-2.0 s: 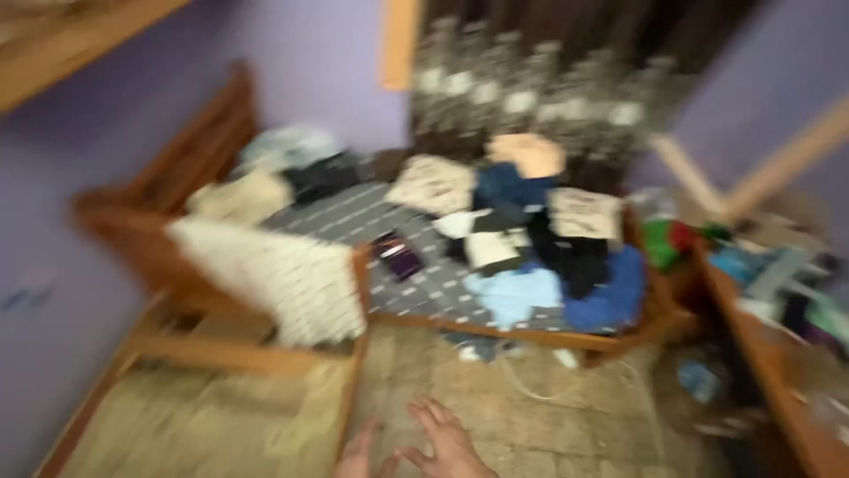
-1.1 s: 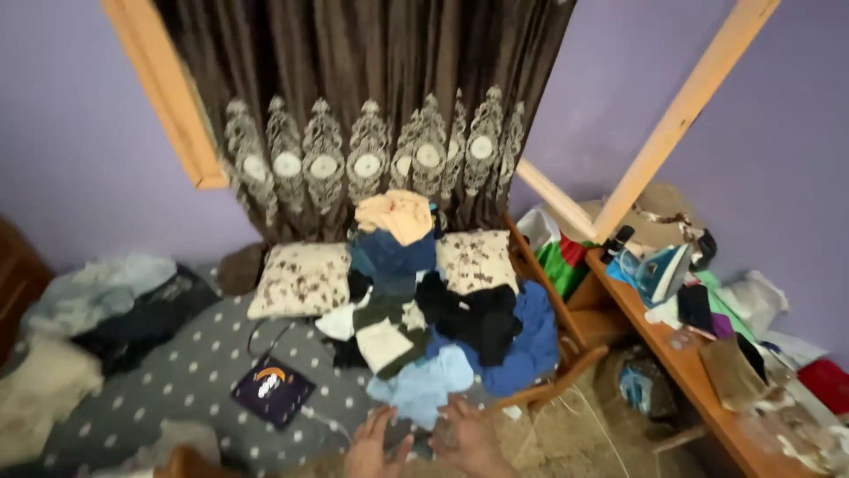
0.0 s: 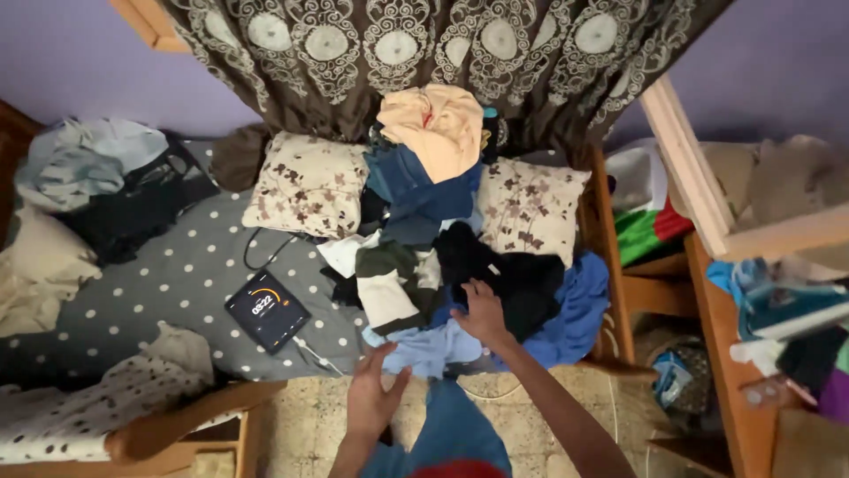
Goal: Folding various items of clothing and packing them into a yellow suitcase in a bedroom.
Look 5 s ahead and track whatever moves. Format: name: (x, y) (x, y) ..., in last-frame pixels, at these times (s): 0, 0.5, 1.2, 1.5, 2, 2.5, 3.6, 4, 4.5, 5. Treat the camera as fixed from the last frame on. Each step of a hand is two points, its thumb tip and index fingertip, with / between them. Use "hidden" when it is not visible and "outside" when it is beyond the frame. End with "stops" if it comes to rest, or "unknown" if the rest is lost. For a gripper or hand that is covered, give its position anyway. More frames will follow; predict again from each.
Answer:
black pants: (491, 276) (498, 284) (484, 289) (502, 326) (468, 457) outside outside outside outside outside
left hand: (408, 369)/(393, 345) (501, 284)/(492, 266) (509, 384)/(495, 355) (539, 403)/(472, 365) outside outside outside outside outside unknown
right hand: (453, 313)/(465, 285) (459, 251)/(463, 244) (491, 255)/(492, 255) (545, 306)/(543, 306) outside outside outside outside outside unknown

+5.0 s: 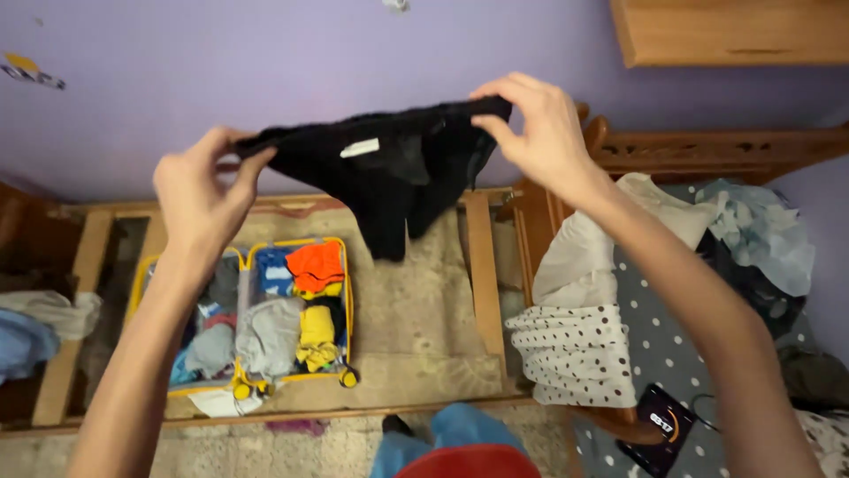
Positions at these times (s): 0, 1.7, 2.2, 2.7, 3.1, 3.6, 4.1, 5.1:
black pants: (391, 166) (413, 287) (418, 297) (408, 301) (410, 321) (399, 290) (393, 295) (408, 327)
left hand: (262, 149)/(252, 140) (420, 225)/(417, 221) (405, 304)/(407, 303) (394, 265)/(393, 255) unknown

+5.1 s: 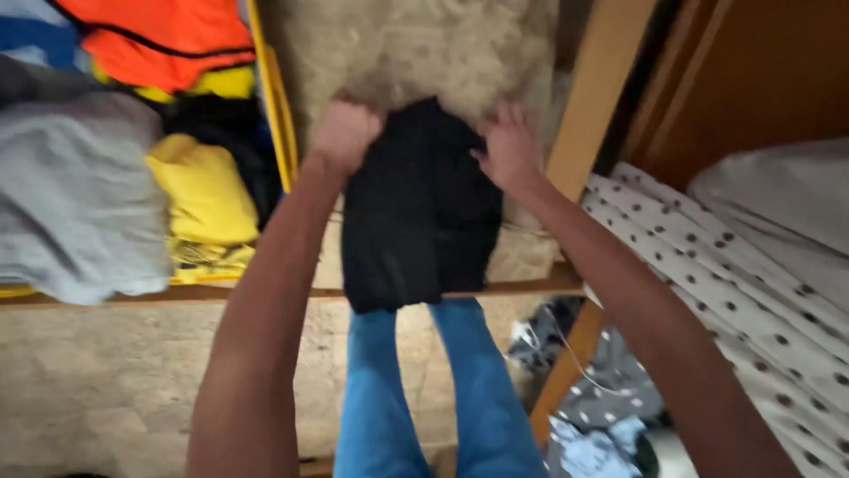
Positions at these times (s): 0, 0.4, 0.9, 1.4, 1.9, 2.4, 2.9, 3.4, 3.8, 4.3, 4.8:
black pants: (422, 210) (432, 205) (436, 229) (439, 241) (391, 236) (392, 238) (391, 342) outside outside outside outside
left hand: (360, 144)/(371, 125) (366, 178)/(383, 156) (383, 254)/(387, 208) (395, 244)/(342, 212) (368, 237)/(367, 224) (406, 244)/(381, 245) (402, 343)/(395, 320) outside/(191, 412) (1, 456)/(16, 389) outside outside
right hand: (474, 160)/(484, 130) (512, 206)/(521, 188) (476, 232)/(514, 198) (474, 237)/(494, 224) (389, 270)/(396, 243) (413, 239)/(438, 220) (422, 324)/(425, 284) (273, 398)/(286, 348) (161, 352)/(188, 318) outside/(6, 321) outside

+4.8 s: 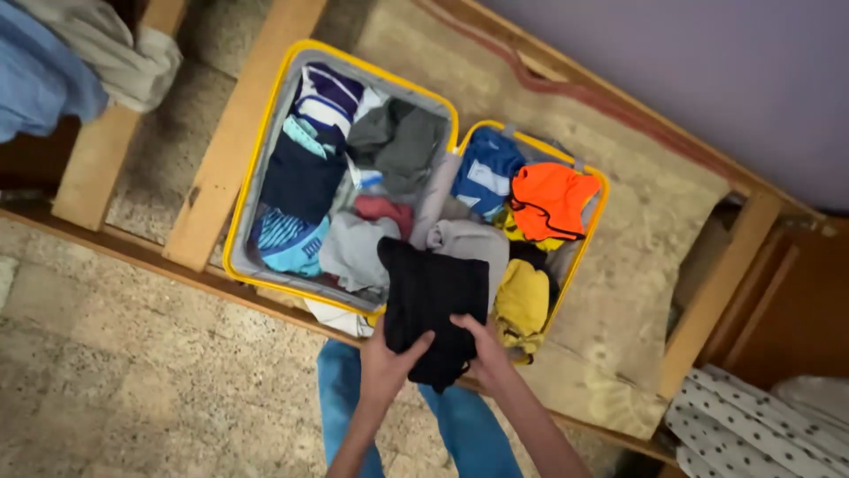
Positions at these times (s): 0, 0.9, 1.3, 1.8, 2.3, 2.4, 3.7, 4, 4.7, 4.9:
black pants: (435, 305) (291, 169) (407, 176) (574, 168) (571, 171) (570, 175) (709, 338) hidden hidden hidden
left hand: (430, 337)/(406, 316) (293, 208)/(267, 190) (394, 211)/(373, 198) (557, 200)/(557, 153) (536, 219)/(561, 169) (535, 220)/(560, 169) unknown
right hand: (457, 321)/(454, 313) (334, 215)/(340, 213) (432, 226)/(443, 220) (575, 203)/(557, 193) (548, 233)/(587, 168) (547, 236)/(583, 169) outside outside outside outside

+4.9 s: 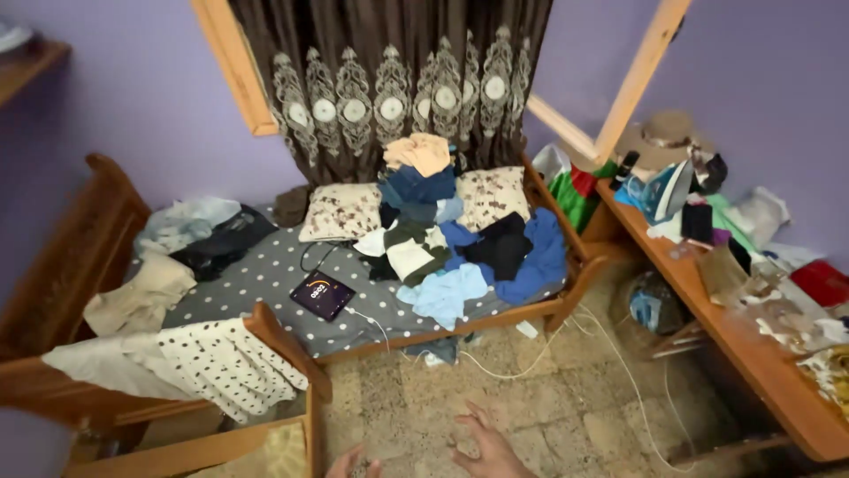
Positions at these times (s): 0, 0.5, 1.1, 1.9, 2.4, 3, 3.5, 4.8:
green and white striped hoodie: (414, 254) (414, 254) (414, 254) (413, 248) (420, 282) (427, 239) (386, 264) (213, 345)
left hand: (375, 455)/(360, 444) (395, 342)/(383, 333) (378, 222)/(376, 215) (388, 223)/(385, 216) (404, 228)/(400, 224) (433, 208)/(389, 199) (352, 272)/(331, 269) outside
right hand: (455, 455)/(458, 421) (450, 347)/(456, 323) (424, 249)/(429, 236) (417, 226)/(422, 218) (413, 261)/(422, 265) (422, 220)/(418, 223) (387, 215)/(382, 198) (169, 285)/(134, 285)

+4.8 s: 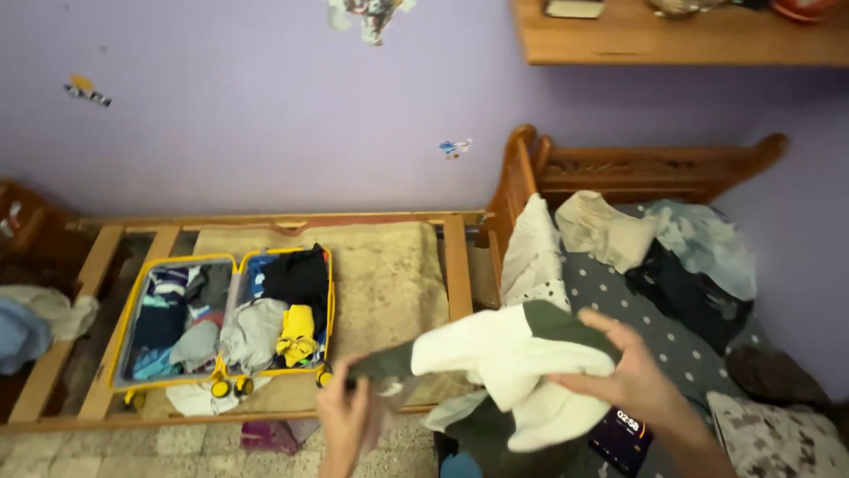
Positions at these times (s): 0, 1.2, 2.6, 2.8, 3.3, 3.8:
green and white striped hoodie: (511, 372) (305, 232) (380, 260) (380, 270) (386, 293) (378, 282)
left hand: (364, 378)/(362, 358) (189, 307)/(200, 286) (365, 343)/(368, 336) (358, 362)/(362, 355) (369, 330)/(368, 319) (378, 328)/(367, 309)
right hand: (561, 381)/(562, 330) (473, 237)/(482, 240) (405, 335)/(403, 315) (412, 347)/(411, 340) (466, 299)/(478, 314) (481, 315)/(487, 325)

